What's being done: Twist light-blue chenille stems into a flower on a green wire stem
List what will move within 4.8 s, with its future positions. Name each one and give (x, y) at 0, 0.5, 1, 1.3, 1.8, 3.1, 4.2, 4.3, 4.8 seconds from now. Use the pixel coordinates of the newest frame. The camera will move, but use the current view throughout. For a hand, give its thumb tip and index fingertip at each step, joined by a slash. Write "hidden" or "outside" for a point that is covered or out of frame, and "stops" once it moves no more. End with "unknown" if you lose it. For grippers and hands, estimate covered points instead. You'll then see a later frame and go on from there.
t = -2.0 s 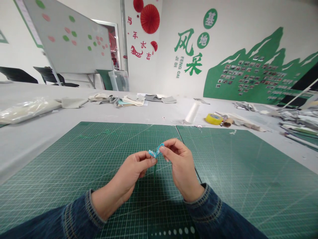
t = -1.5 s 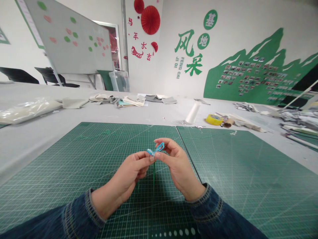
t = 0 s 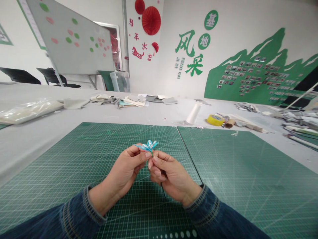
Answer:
right hand: (152, 156)/(152, 167) (152, 154)/(153, 163) (152, 155)/(153, 165) (152, 154)/(153, 164) (152, 154)/(153, 164) (152, 154)/(151, 162) (150, 156)/(150, 162) (150, 157)/(151, 161) (152, 156)/(152, 160)

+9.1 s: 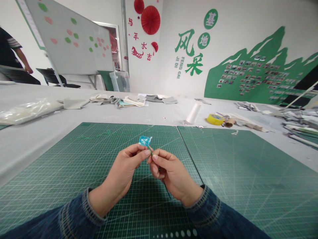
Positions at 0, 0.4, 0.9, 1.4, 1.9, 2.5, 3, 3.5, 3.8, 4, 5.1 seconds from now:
light-blue chenille flower on green wire stem: (147, 145) (148, 144) (146, 145) (148, 145) (149, 144) (147, 144) (153, 140) (148, 144) stops
right hand: (153, 154)/(151, 162) (152, 154)/(155, 161) (153, 154)/(154, 161) (153, 154)/(156, 160) (153, 154)/(156, 160) (152, 155)/(155, 162) (155, 151)/(158, 156) (151, 153)/(155, 159) (151, 154)/(152, 160) stops

